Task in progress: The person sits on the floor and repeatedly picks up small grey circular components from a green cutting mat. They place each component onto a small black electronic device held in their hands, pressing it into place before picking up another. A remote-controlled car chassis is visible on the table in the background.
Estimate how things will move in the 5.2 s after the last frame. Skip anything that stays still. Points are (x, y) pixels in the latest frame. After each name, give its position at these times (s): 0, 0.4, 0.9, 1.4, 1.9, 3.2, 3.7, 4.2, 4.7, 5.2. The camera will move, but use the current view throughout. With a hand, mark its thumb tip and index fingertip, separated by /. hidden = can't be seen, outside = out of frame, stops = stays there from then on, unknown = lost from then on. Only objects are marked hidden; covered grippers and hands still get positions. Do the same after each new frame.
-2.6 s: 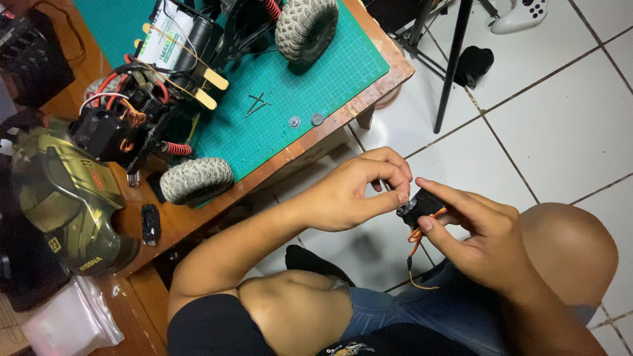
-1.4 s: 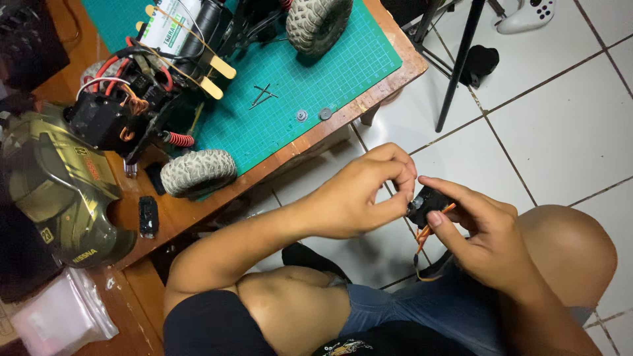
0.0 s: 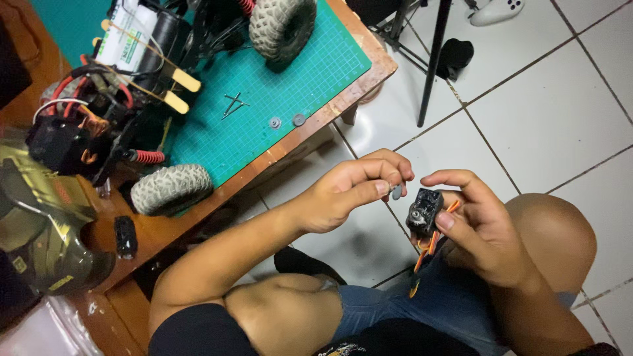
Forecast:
black servo with orange wires: (424, 211) (423, 220) (416, 225) (412, 226) (412, 225) (409, 222) (406, 218) stops
small grey gear: (398, 192) (399, 203) (403, 217) (402, 216) (403, 217) (402, 211) stops
left hand: (385, 189)/(396, 197) (392, 200)/(394, 203) (388, 221)/(394, 210) (389, 221)/(395, 207) (392, 223)/(395, 208) (395, 217)/(394, 201) (388, 215)/(390, 204) (385, 218)/(392, 206) (389, 215)/(394, 204) (391, 218)/(394, 204)
right hand: (439, 216)/(426, 180) (438, 222)/(425, 194) (429, 229)/(417, 200) (424, 233)/(412, 201) (423, 233)/(414, 200) (418, 236)/(410, 200) (418, 233)/(410, 200) (418, 232)/(410, 199) (422, 230)/(415, 196) (422, 231)/(416, 196)

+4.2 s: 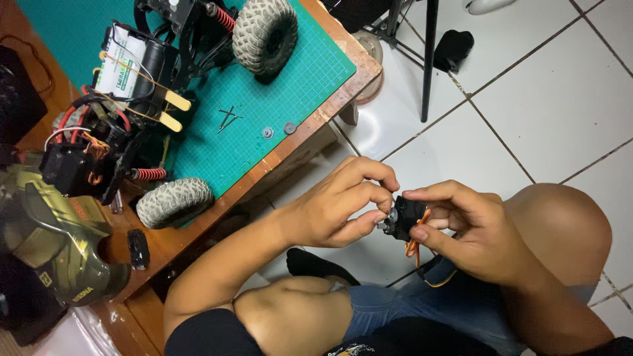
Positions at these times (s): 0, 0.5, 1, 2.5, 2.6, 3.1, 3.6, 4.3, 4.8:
black servo with orange wires: (405, 218) (408, 215) (409, 215) (405, 220) (406, 220) (408, 217) (409, 214) (408, 209) (407, 205)
small grey gear: (393, 214) (395, 212) (395, 212) (403, 220) (405, 220) (405, 220) (406, 219) (407, 212) (408, 207)
left hand: (379, 219)/(384, 207) (383, 216)/(387, 205) (385, 219)/(387, 205) (387, 223)/(389, 211) (392, 223)/(391, 211) (395, 225)/(393, 210) (395, 223)/(394, 198) (400, 222)/(399, 195) (397, 208)/(398, 183)
right hand: (417, 231)/(408, 198) (421, 230)/(413, 195) (421, 231)/(414, 195) (415, 226)/(405, 197) (415, 225)/(404, 196) (413, 225)/(404, 200) (412, 220)/(403, 197) (414, 218)/(403, 198) (418, 214)/(400, 184)

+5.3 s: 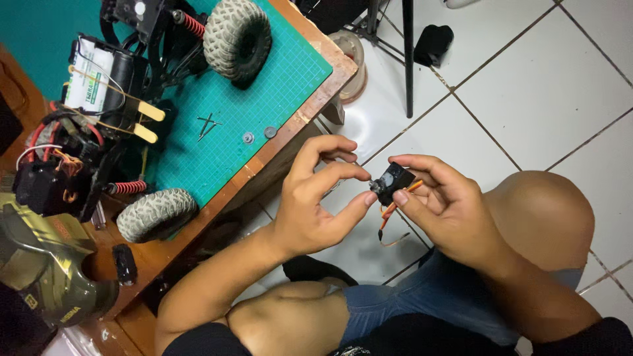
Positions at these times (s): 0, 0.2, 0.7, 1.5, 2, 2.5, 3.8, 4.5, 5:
black servo with orange wires: (393, 183) (392, 181) (394, 174) (382, 168) (377, 170) (380, 177) (379, 200) stops
small grey gear: (387, 179) (385, 177) (385, 169) (376, 161) (371, 164) (373, 171) hidden hidden hidden
small light grey gear: (248, 137) (248, 137) (248, 137) (248, 137) (246, 136) (244, 134) (371, 189) (372, 191) (368, 196)
left hand: (368, 198)/(363, 178) (370, 195)/(365, 174) (338, 201)/(329, 159) (232, 169)/(220, 151) (258, 157)/(247, 130) (248, 147)/(240, 139) (374, 218)/(372, 196) (367, 214)/(365, 203) (363, 219)/(358, 208)
right hand: (399, 199)/(391, 163) (398, 199)/(392, 159) (400, 192)/(399, 151) (390, 188)/(389, 145) (384, 190)/(383, 148) (387, 197)/(386, 154) (388, 221)/(378, 176) (389, 219)/(377, 173) (386, 222)/(372, 178)

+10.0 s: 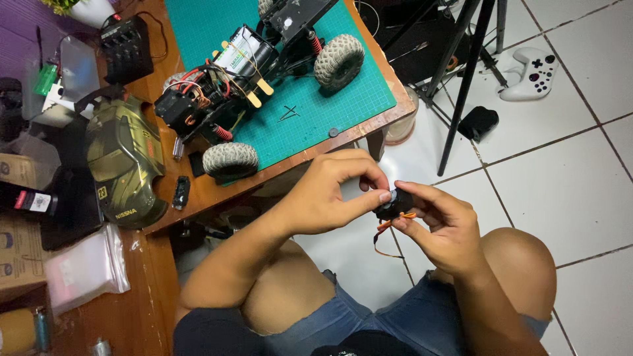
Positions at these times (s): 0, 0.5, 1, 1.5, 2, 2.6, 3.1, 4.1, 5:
small grey gear: hidden hidden hidden hidden hidden (377, 198) (371, 191) (359, 177) (314, 133)
small light grey gear: (392, 196) (391, 195) (339, 139) hidden hidden (304, 138) stops
left hand: (385, 198)/(383, 190) (384, 199)/(382, 191) (330, 143)/(328, 138) (306, 143)/(299, 141) (317, 142)/(310, 124) (375, 211)/(376, 193) (373, 214)/(369, 196) (362, 187)/(361, 173) (317, 138)/(309, 132)

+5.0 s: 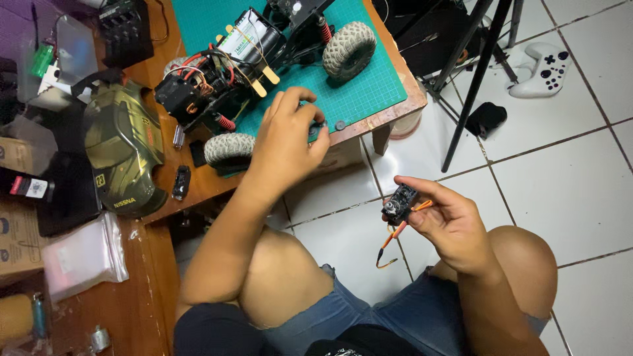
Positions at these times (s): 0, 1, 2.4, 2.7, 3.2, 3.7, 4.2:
small light grey gear: (313, 131) hidden (401, 196) (399, 199) (401, 193) (400, 191) (344, 152)
left hand: (325, 130)/(317, 123) (312, 124)/(307, 121) (391, 202)/(392, 191) (391, 205)/(394, 193) (388, 192)/(397, 187) (389, 194)/(388, 184) (333, 155)/(330, 148)

